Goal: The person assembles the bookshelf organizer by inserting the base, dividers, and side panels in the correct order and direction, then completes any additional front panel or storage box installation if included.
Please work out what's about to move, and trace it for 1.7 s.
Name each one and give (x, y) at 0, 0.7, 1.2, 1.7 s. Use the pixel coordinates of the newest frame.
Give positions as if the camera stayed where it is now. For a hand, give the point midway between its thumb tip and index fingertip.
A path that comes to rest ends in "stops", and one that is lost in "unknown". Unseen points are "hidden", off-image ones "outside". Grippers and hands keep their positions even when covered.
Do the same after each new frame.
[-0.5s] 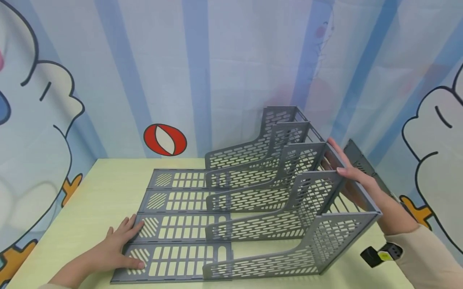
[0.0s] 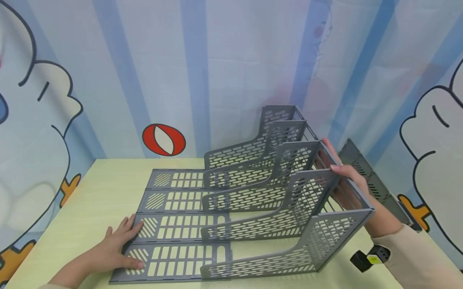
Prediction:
gray organizer base with dividers: (285, 200) (272, 200) (273, 201) hidden
right hand: (317, 150) (308, 149) (308, 151) unknown

